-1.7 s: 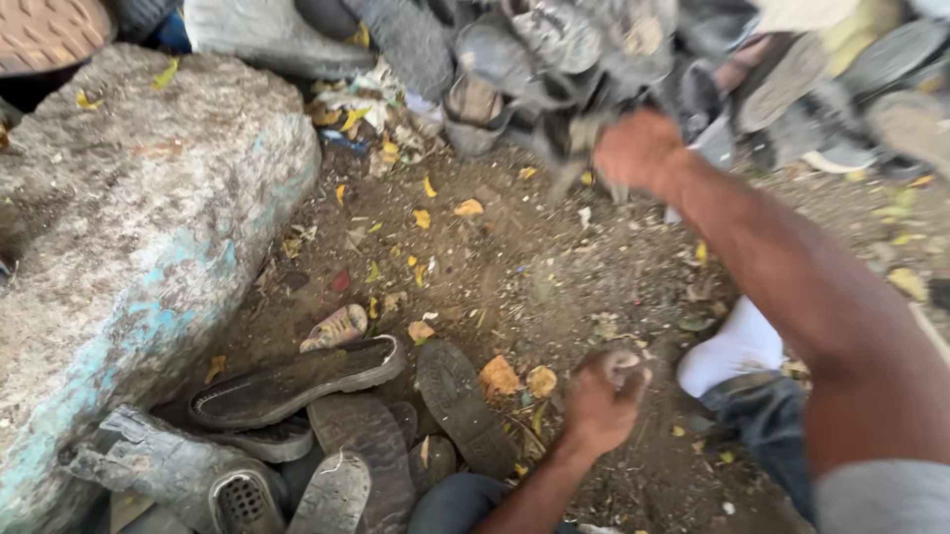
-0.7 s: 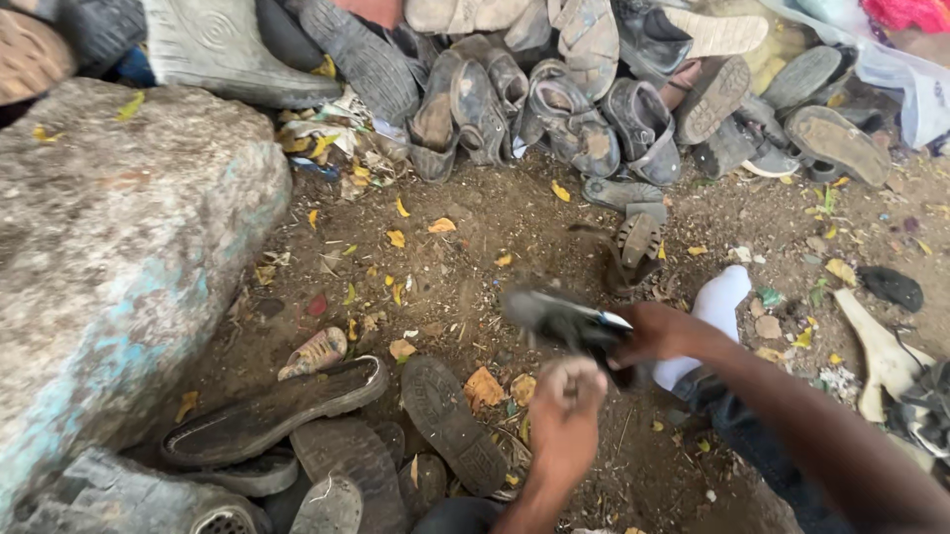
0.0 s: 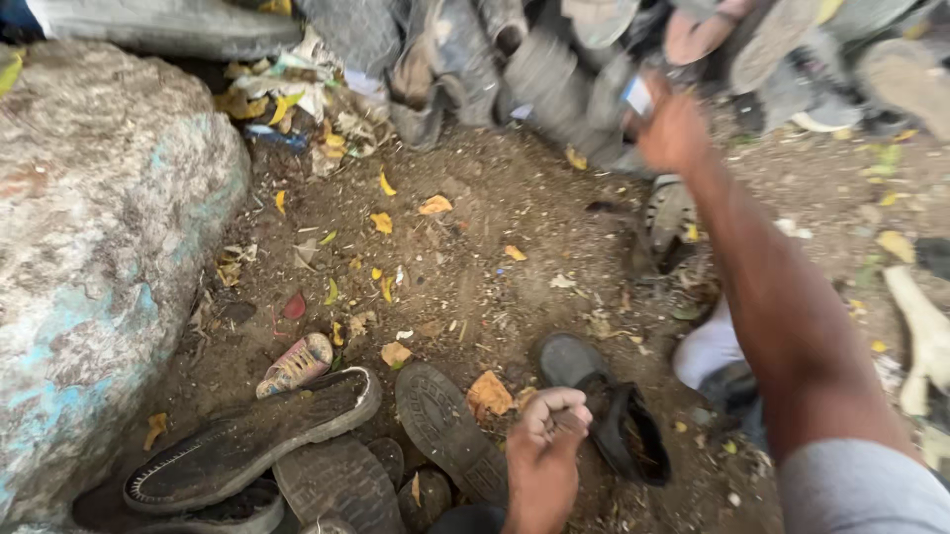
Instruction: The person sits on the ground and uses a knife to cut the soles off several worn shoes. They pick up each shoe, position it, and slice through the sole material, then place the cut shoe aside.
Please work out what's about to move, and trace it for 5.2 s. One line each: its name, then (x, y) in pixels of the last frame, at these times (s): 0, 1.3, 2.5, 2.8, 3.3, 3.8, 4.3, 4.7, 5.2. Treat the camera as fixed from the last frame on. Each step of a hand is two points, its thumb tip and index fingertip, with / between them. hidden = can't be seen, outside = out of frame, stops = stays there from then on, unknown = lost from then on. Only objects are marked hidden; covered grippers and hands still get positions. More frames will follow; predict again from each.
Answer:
knife with blue and white handle: (637, 95) (584, 220) (618, 197) (387, 156) (519, 265) (636, 379) (436, 333) (107, 273) (68, 530)
grey strapped sandal with brown sole: (416, 82) (416, 82) (416, 82) (416, 82) (534, 241) (614, 366) (542, 367) (523, 344) (535, 330)
grey shoe with purple lining: (612, 111) (590, 390) stops
dark grey loafer: (549, 92) (504, 297) stops
dusty grey shoe: (465, 62) (465, 62) (584, 251) (586, 276) (591, 321) stops
left hand: (583, 415)/(580, 401) (544, 399)/(543, 387) (565, 400)/(566, 391) (540, 386)/(548, 386) (506, 349)/(509, 348) (561, 324)/(544, 302) (598, 325)/(573, 292) (619, 342)/(588, 302) (636, 359)/(600, 314)
right hand: (613, 118)/(642, 69) (611, 255)/(626, 256) (621, 240)/(655, 197) (449, 136)/(435, 124) (578, 260)/(572, 257) (669, 411)/(668, 387) (495, 391)/(484, 364) (162, 334)/(156, 318) (140, 527)/(88, 510)

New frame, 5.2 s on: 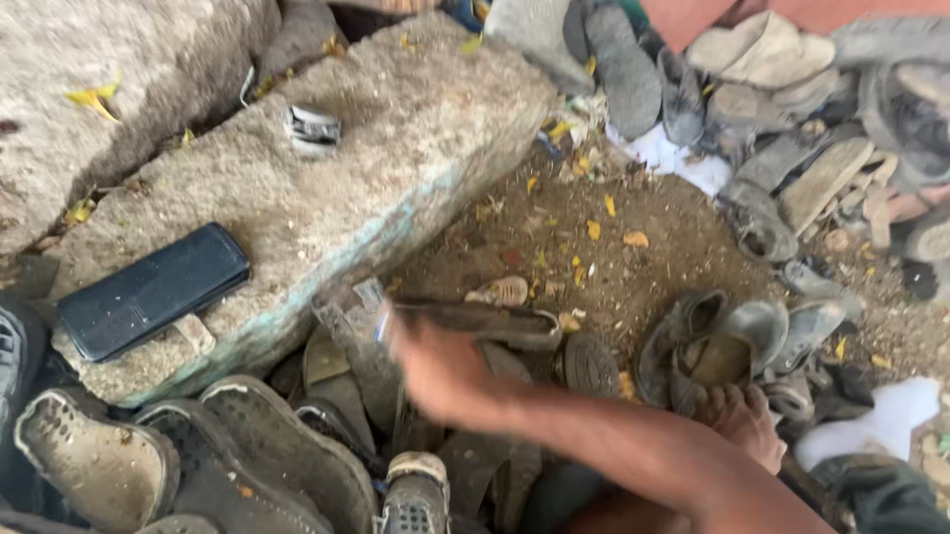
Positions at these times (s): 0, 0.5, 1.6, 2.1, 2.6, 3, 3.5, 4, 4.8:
knife with blue and white handle: (383, 319) (461, 183) (463, 194) (519, 176) (495, 344) outside outside outside outside
grey strapped sandal with brown sole: (727, 353) (730, 349) (730, 349) (739, 346) (733, 345) (769, 375) outside outside (836, 517)
left hand: (773, 441)/(748, 390) (778, 448)/(746, 386) (775, 439)/(745, 382) (763, 430)/(744, 386) (739, 403)/(731, 372) (721, 370)/(707, 360) outside (735, 497)/(727, 495) (772, 478)/(742, 468)
right hand: (418, 342)/(395, 314) (460, 229)/(446, 214) (476, 231)/(469, 241) (506, 187)/(515, 202) (530, 405)/(532, 361) outside outside outside outside

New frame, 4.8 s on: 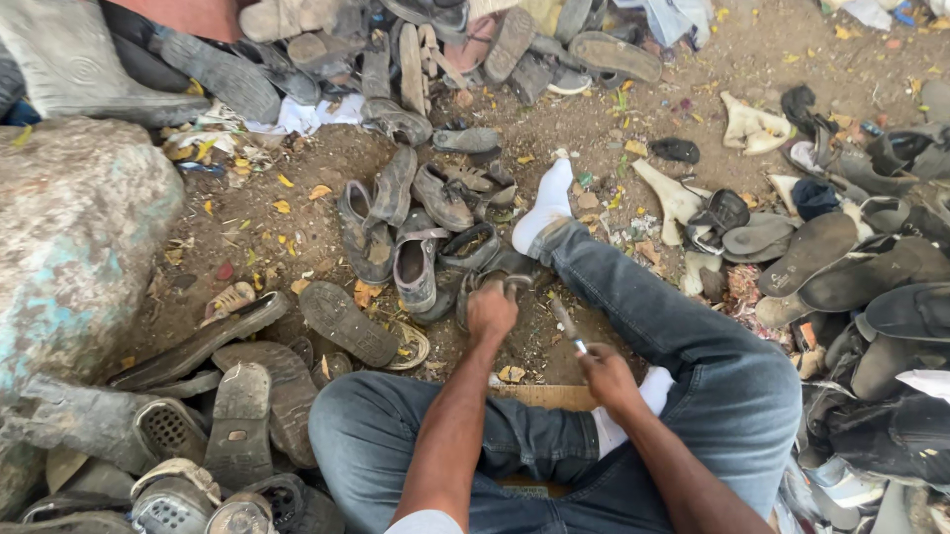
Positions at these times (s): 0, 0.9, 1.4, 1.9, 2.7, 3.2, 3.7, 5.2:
knife with blue and white handle: (570, 328) (527, 306) (527, 308) (529, 318) (507, 319) (502, 341) (506, 349) (532, 375)
grey strapped sandal with brown sole: (502, 279) (503, 282) (500, 282) (498, 283) (499, 282) (498, 285) (496, 297) (524, 306)
left hand: (516, 284)/(504, 292) (501, 294)/(504, 288) (498, 293)/(500, 287) (496, 291)/(496, 282) (493, 290)/(494, 283) (492, 286)/(497, 283) (498, 289)/(494, 278) (542, 319)/(535, 318)
right hand: (577, 353)/(575, 357) (529, 319)/(533, 306) (532, 329)/(537, 320) (539, 341)/(539, 319) (512, 331)/(509, 340) (493, 340)/(495, 347) (506, 364)/(504, 370) (529, 386)/(530, 387)

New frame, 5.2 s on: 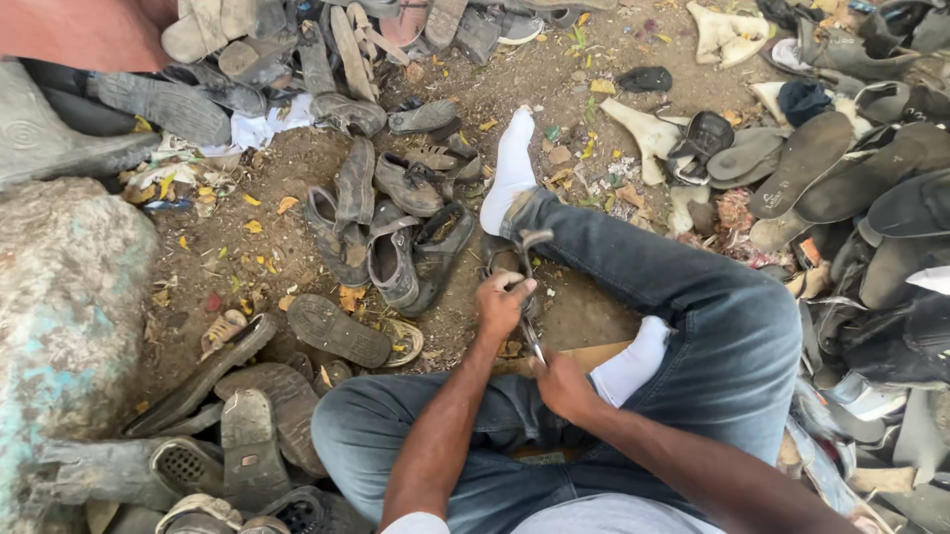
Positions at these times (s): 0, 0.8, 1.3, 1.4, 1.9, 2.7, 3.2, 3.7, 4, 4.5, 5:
knife with blue and white handle: (533, 341) (526, 321) (542, 328) (552, 330) (550, 299) (535, 301) (539, 329) (528, 295) (525, 289) (531, 301) (530, 315)
grey strapped sandal with brown sole: (512, 274) (524, 275) (526, 279) (533, 281) (512, 265) (501, 280) (500, 282) (496, 261) (492, 255) (493, 257) (482, 258)
left hand: (532, 284)/(526, 284) (520, 251)/(519, 257) (505, 296)/(514, 287) (520, 305)/(525, 297) (531, 290)/(520, 277) (515, 282)/(503, 285) (513, 283)/(500, 286) (508, 260)/(501, 263) (503, 257)/(496, 261) (504, 258)/(497, 263) (493, 258)/(494, 266)
right hand: (531, 353)/(533, 354) (523, 340)/(526, 339) (538, 342)/(537, 344) (546, 337)/(546, 341) (554, 307)/(559, 302) (538, 315)/(541, 311) (545, 344)/(545, 334) (523, 303)/(528, 295) (526, 301)/(526, 288) (535, 311)/(534, 303) (535, 330)/(533, 315)

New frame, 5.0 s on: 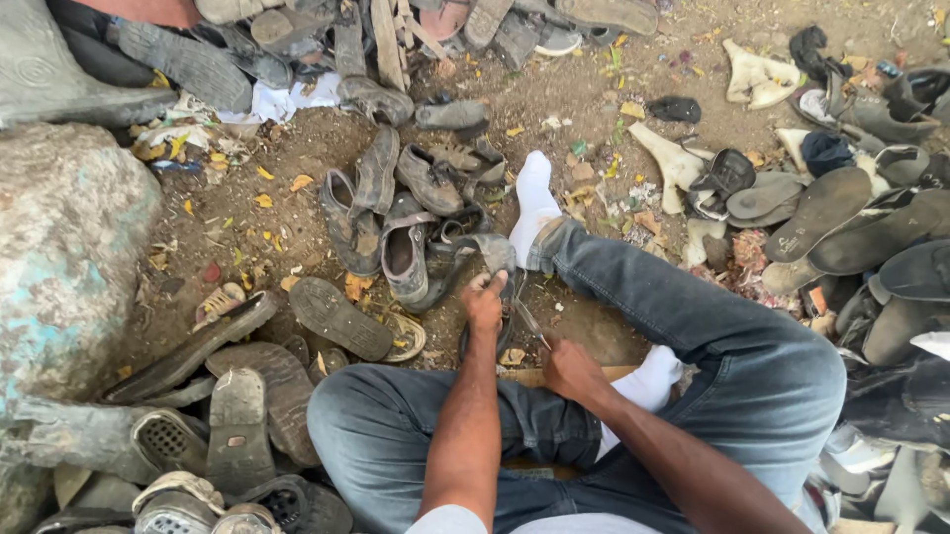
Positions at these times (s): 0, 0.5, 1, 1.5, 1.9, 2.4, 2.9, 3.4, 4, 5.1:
knife with blue and white handle: (533, 326) (524, 330) (523, 343) (526, 320) (521, 312) (514, 333) (527, 355) (517, 354) (529, 280) (502, 300)
grey strapped sandal with brown sole: (493, 264) (488, 266) (492, 267) (489, 275) (480, 272) (483, 267) (494, 277) (503, 285) (474, 281) (484, 296)
left hand: (504, 266)/(504, 273) (498, 263)/(495, 270) (508, 266)/(499, 271) (512, 320)/(499, 301) (512, 301)/(498, 301) (508, 297)/(499, 302) (512, 289)/(509, 294) (482, 285)/(484, 280) (468, 307)/(451, 309) (491, 306)/(474, 319)
right hand: (537, 343)/(536, 327) (532, 355)/(533, 349) (532, 364)/(531, 359) (520, 327)/(520, 314) (511, 319)/(509, 308) (517, 353)/(521, 356) (525, 377)/(527, 364) (512, 382)/(518, 373) (523, 305)/(532, 281) (494, 296)/(494, 283)

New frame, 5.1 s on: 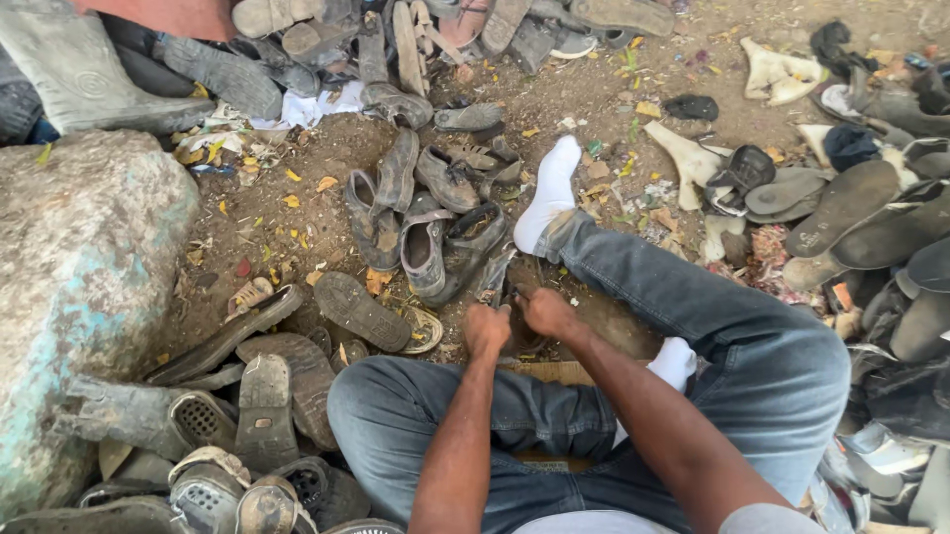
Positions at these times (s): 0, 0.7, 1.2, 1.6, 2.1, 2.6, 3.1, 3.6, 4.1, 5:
knife with blue and white handle: (520, 297) hidden hidden (546, 349) (550, 385) (586, 298) (560, 305) (588, 257) (570, 299) (549, 294)
grey strapped sandal with brown sole: (502, 294) (500, 309) (484, 320) (442, 268) (526, 285) (347, 321) hidden hidden hidden hidden
grey shoe with purple lining: (423, 248) (423, 248) (423, 248) (423, 248) (423, 248) (423, 248) (426, 222) (506, 301) (519, 270) (522, 273)
left hand: (510, 305)/(492, 317) (494, 310)/(481, 325) (492, 351)/(482, 339) (524, 284)/(518, 293) (530, 287)/(521, 294) (421, 355)/(407, 337) (445, 219)/(428, 220) (505, 309)/(499, 308) (529, 284)/(522, 280) (530, 290)/(522, 282)
right hand: (512, 293)/(512, 281) (535, 347)/(536, 345) (570, 388)/(573, 386) (574, 371)/(563, 354) (566, 394)/(555, 376) (618, 334)/(602, 313) (578, 329)/(584, 327) (591, 293)/(592, 270) (583, 327)/(584, 306) (562, 330)/(559, 301)

